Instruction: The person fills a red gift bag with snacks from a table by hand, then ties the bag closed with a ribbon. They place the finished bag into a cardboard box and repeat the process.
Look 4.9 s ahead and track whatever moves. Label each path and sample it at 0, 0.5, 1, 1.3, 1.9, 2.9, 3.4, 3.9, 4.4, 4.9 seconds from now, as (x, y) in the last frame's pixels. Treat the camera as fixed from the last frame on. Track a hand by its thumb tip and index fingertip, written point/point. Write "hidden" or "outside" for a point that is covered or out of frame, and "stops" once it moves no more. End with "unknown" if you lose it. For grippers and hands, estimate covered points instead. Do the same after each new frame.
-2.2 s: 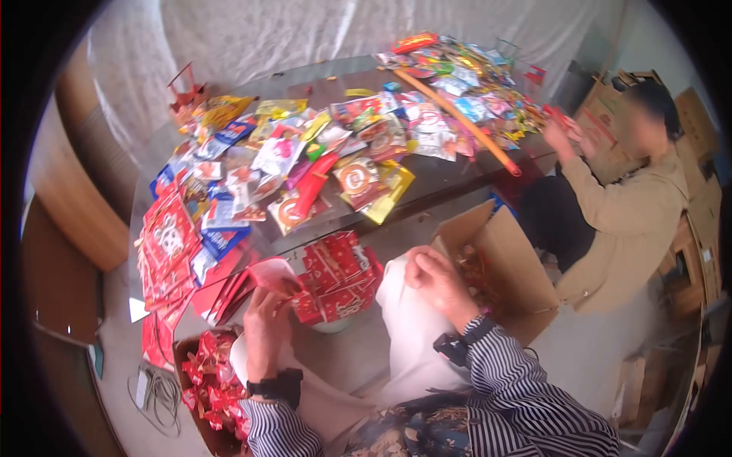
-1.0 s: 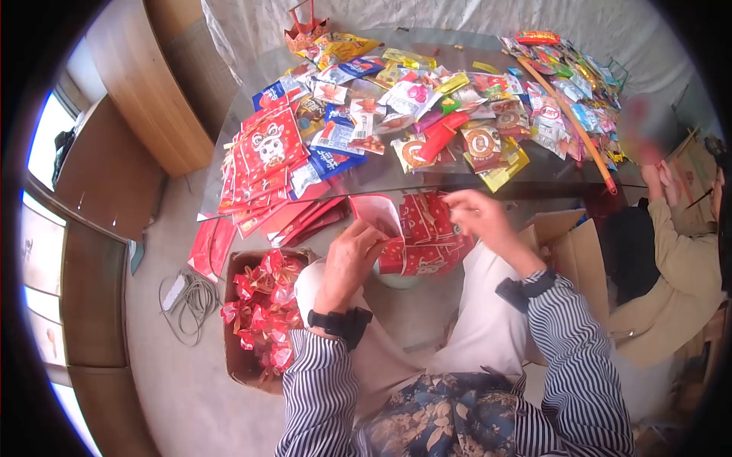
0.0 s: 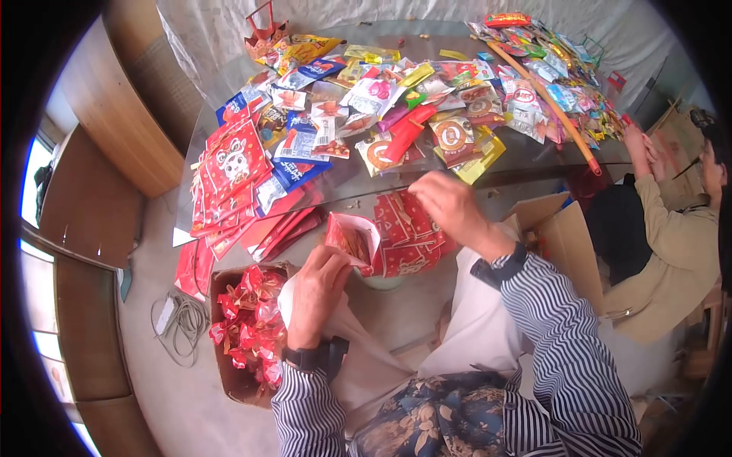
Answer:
red gift bag with gold ribbon: (353, 242) (352, 242) (352, 242) (350, 242) (342, 245) (345, 246) (338, 246) (337, 245) (350, 244) (355, 240)
narrow red snack packet: (401, 141) (397, 145) (409, 154) (395, 185) hidden hidden hidden hidden hidden hidden
brown and white snack packet: (387, 154) (387, 154) (387, 154) (387, 154) (387, 154) (381, 161) (357, 232) (355, 235) hidden hidden
left hand: (347, 269)/(346, 262) (346, 271)/(345, 263) (348, 271)/(346, 264) (347, 272)/(345, 264) (341, 274)/(339, 268) (342, 274)/(340, 267) (345, 274)/(344, 267) (348, 274)/(348, 266) (348, 276)/(347, 268) (332, 248)/(332, 242)
right hand: (423, 196)/(416, 188) (396, 159)/(388, 140) (410, 150)/(402, 145) (416, 160)/(405, 151) (388, 214)/(383, 206) (404, 177)/(410, 193) (383, 241)/(404, 243) (376, 237)/(393, 236) (365, 251)/(372, 250) (382, 242)/(383, 236)

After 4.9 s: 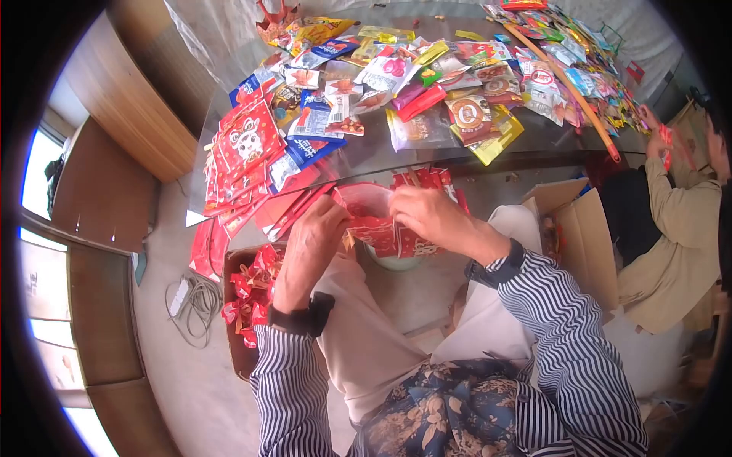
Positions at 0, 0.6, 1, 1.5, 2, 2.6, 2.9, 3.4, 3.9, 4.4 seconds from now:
red gift bag with gold ribbon: (368, 216) (402, 220) (394, 217) (393, 205) (395, 201) (391, 199) (390, 201) (388, 199) (391, 206) (392, 208)
left hand: (345, 224)/(345, 218) (403, 213)/(399, 207) (397, 215)/(395, 207) (405, 212)/(422, 229) (395, 201)/(407, 203) (391, 202)/(402, 201) (388, 201)/(400, 200) (388, 202)/(403, 202) (390, 205)/(400, 208) (394, 207)/(407, 210)
right hand: (396, 218)/(397, 213) (435, 223)/(434, 222) (417, 219)/(416, 222) (427, 227)/(424, 232) (429, 240)/(423, 249) (418, 247)/(417, 251) (420, 252)/(423, 254) (414, 252)/(409, 252) (427, 280)/(421, 279) (408, 222)/(399, 217)

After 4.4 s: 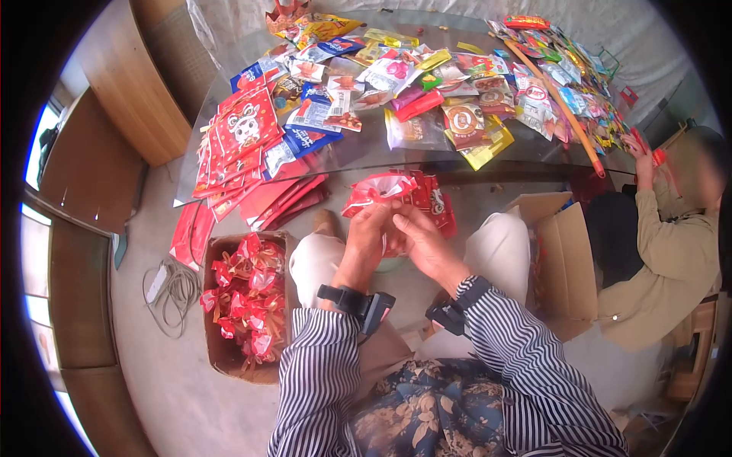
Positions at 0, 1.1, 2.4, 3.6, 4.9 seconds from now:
red gift bag with gold ribbon: (383, 202) (400, 219) (407, 200) (401, 198) (400, 203)
left hand: (385, 202)/(398, 206) (386, 220)/(397, 222) (397, 208)/(396, 205) (393, 202)/(397, 196) (396, 204)/(397, 204)
right hand: (398, 216)/(389, 212) (394, 264)/(396, 262) (419, 199)/(413, 197) (404, 193)/(405, 198) (404, 194)/(397, 197)

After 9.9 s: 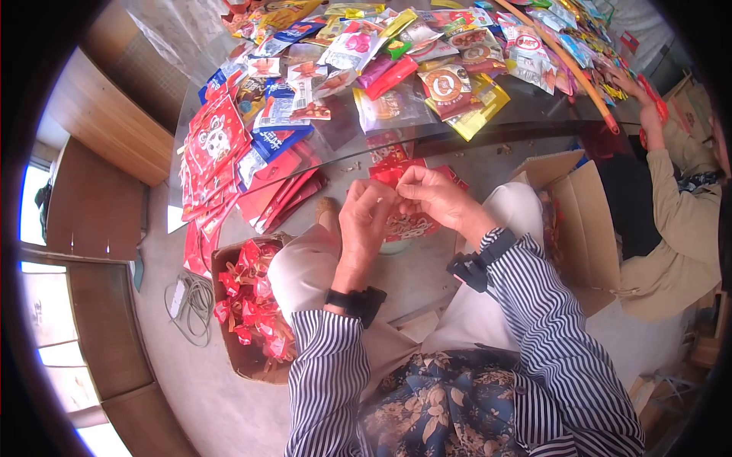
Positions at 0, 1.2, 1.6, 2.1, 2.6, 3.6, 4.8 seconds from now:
left hand: (389, 199)/(390, 196) (392, 197)/(386, 197) (383, 190)/(387, 191) (369, 190)/(370, 194) (364, 189)/(365, 192) (366, 188)/(368, 192) (373, 191)/(373, 195)
right hand: (401, 186)/(401, 187) (398, 190)/(403, 190) (393, 199)/(401, 196) (405, 208)/(411, 204) (413, 198)/(407, 209) (411, 200)/(416, 201) (408, 202)/(413, 208)

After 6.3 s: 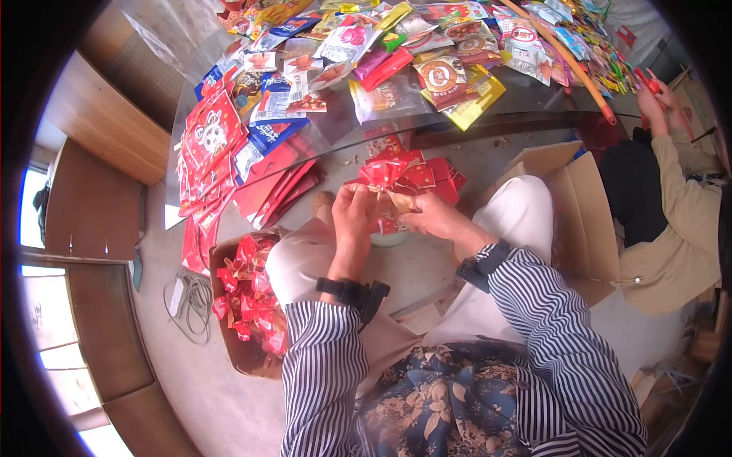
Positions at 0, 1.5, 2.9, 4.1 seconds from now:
red gift bag with gold ribbon: (388, 189) (397, 200) (231, 356) (233, 326)
left hand: (361, 185)/(364, 189) (383, 207)/(378, 198) (216, 347)/(215, 352) (234, 348)/(223, 341)
right hand: (401, 219)/(403, 221) (425, 161)/(412, 167) (424, 178)/(419, 183) (427, 176)/(426, 178)

